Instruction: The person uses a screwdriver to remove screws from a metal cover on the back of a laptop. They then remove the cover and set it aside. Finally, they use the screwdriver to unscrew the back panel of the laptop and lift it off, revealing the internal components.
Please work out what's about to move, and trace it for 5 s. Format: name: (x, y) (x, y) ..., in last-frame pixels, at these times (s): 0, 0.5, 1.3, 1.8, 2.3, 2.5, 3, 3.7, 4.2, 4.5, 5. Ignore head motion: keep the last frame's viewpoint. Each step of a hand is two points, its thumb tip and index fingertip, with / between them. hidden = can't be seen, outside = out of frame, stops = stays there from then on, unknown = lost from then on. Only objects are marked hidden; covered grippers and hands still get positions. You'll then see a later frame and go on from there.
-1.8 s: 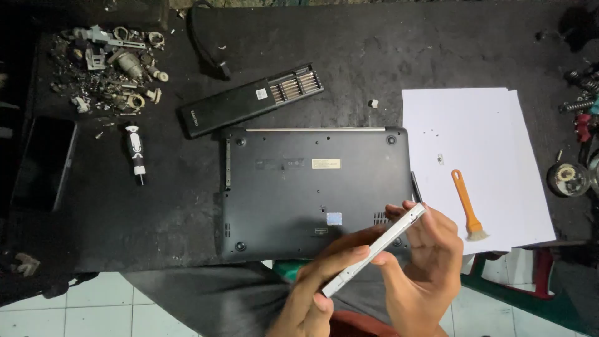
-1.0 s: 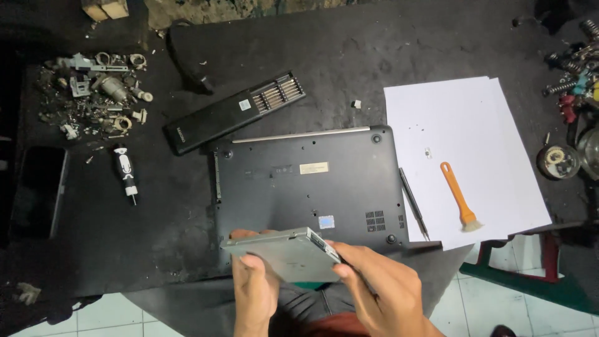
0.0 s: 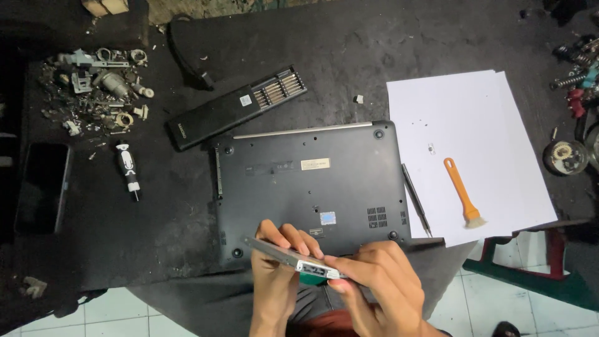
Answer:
silver optical drive: (298, 261) (279, 227) (299, 237) (295, 205) (305, 191) (315, 195) (307, 194) (311, 192) (311, 195) (320, 196) (321, 195)
black precision screwdriver: (416, 198) (416, 198) (416, 198) (416, 198) (416, 198) (416, 198) (416, 198) (419, 187) (466, 172) (506, 125) (476, 100)
left hand: (296, 258)/(284, 250) (260, 231)/(265, 215) (282, 251)/(272, 237) (267, 213)/(268, 193) (280, 200)/(277, 178) (284, 203)/(283, 179) (286, 206)/(261, 175) (288, 197)/(271, 172) (290, 200)/(266, 176) (294, 208)/(269, 172) (286, 197)/(272, 168)
right hand: (334, 280)/(333, 258) (308, 248)/(300, 235) (352, 234)/(344, 224) (426, 229)/(415, 192) (493, 235)/(501, 231) (520, 242)/(525, 243) (464, 171)/(458, 166) (418, 198)/(434, 200) (469, 172)/(466, 183) (498, 127)/(565, 101) (460, 109)/(516, 76)

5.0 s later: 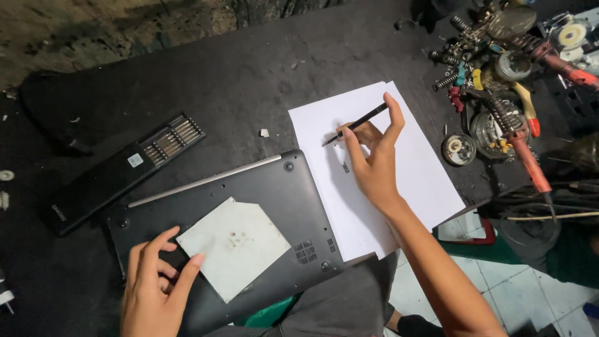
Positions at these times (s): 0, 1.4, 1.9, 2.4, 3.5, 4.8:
silver optical drive: (234, 247) (211, 267) stops
black precision screwdriver: (358, 123) (425, 310) (412, 307) (408, 318) (414, 316) (398, 331)
left hand: (197, 258)/(177, 229) outside outside outside outside (281, 306)/(305, 306)
right hand: (348, 132)/(384, 97) (395, 327)/(500, 322) outside/(421, 303) (367, 295)/outside (460, 317)/(353, 303) outside/(344, 317)

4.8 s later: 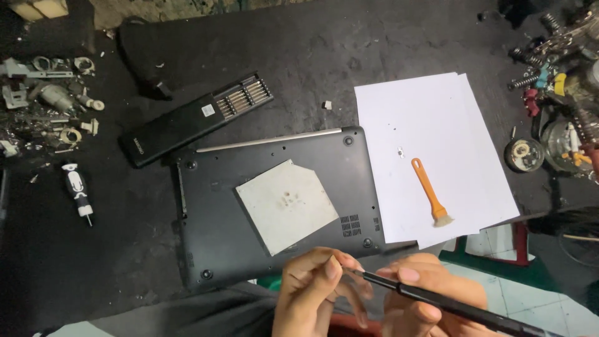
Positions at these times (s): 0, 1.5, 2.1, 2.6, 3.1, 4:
silver optical drive: (286, 206) (282, 211) (292, 202) (295, 198) (281, 192) (279, 192)
black precision screwdriver: (454, 306) (362, 159) (360, 146) (356, 151) (367, 190) (335, 206)
left hand: (338, 260)/(358, 268) (268, 216)/(251, 179) (308, 200)/(297, 167) (312, 189)/(298, 162) (293, 202)/(291, 173) (318, 227)/(319, 183)
right hand: (428, 303)/(410, 277) (342, 165)/(393, 142) (340, 153)/(397, 124) (337, 159)/(393, 133) (351, 195)/(399, 177) (324, 221)/(354, 206)

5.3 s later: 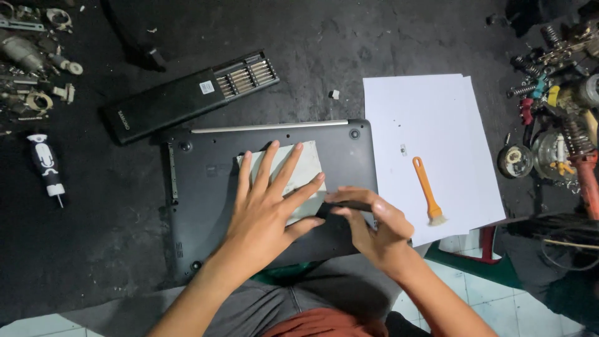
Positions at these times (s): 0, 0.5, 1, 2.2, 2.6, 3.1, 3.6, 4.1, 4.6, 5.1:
black precision screwdriver: (352, 205) (342, 210) (348, 209) (485, 135) (505, 278) (505, 328) outside outside outside (391, 124)
left hand: (321, 220)/(325, 176) (323, 219)/(328, 175) (321, 218)/(328, 176) (258, 202)/(258, 198) (404, 299)/(403, 279) (373, 309)/(374, 319) outside (362, 333)/(364, 325) (350, 313)/(367, 306) (277, 184)/(265, 157)
right hand: (342, 212)/(361, 200) (341, 215)/(356, 205) (362, 217)/(335, 211) (458, 138)/(540, 120) (486, 277)/outside (448, 315)/outside outside outside outside/(433, 328) (369, 135)/(432, 109)

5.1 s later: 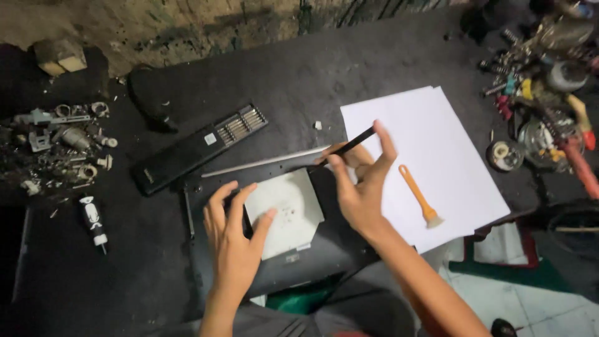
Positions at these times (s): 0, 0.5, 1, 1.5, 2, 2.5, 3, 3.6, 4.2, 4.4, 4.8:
black precision screwdriver: (349, 145) (323, 146) (314, 152) (306, 160) (310, 160) (312, 162) (311, 160) (307, 155) (303, 162) (350, 142) (369, 190)
left hand: (271, 210)/(259, 189) (277, 208)/(258, 183) (277, 210)/(257, 184) (278, 210)/(257, 183) (279, 211)/(257, 184) (282, 211)/(260, 183) (278, 213)/(256, 186) (279, 212)/(258, 184) (280, 213)/(258, 186) (278, 213)/(257, 186) (284, 219)/(262, 185)
right hand: (336, 157)/(377, 129) (319, 155)/(343, 135) (307, 163)/(331, 144) (309, 168)/(325, 149) (305, 168)/(329, 144) (309, 166)/(326, 143) (310, 167)/(324, 134) (303, 170)/(306, 134) (301, 172)/(302, 143) (327, 158)/(369, 113) (381, 195)/(397, 170)

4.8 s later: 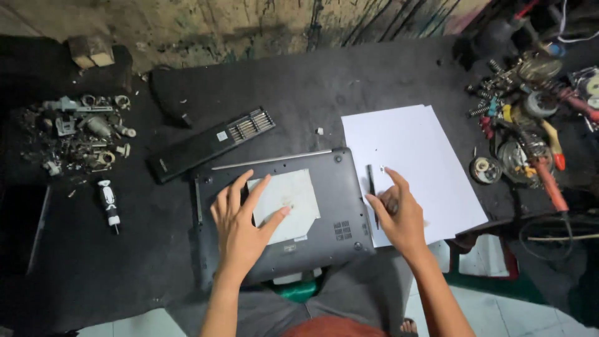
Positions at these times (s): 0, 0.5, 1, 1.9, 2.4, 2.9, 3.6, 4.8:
silver optical drive: (283, 206) (291, 203) (286, 208) (293, 228) (291, 229) (294, 229) (305, 221) (303, 220)
black precision screwdriver: (373, 192) (373, 192) (373, 192) (373, 192) (373, 192) (373, 192) (369, 192) (404, 117)
left hand: (286, 209)/(268, 177) (304, 207)/(288, 164) (303, 209)/(279, 176) (308, 235)/(302, 219) (308, 233)/(302, 222) (310, 233)/(302, 223) (309, 227)/(303, 220) (306, 228)/(302, 219)
right hand: (374, 194)/(389, 172) (381, 171)/(387, 171) (385, 179)/(387, 182) (319, 225)/(306, 223) (317, 223)/(303, 222) (317, 226)/(305, 222) (366, 189)/(380, 191) (390, 128)/(423, 88)

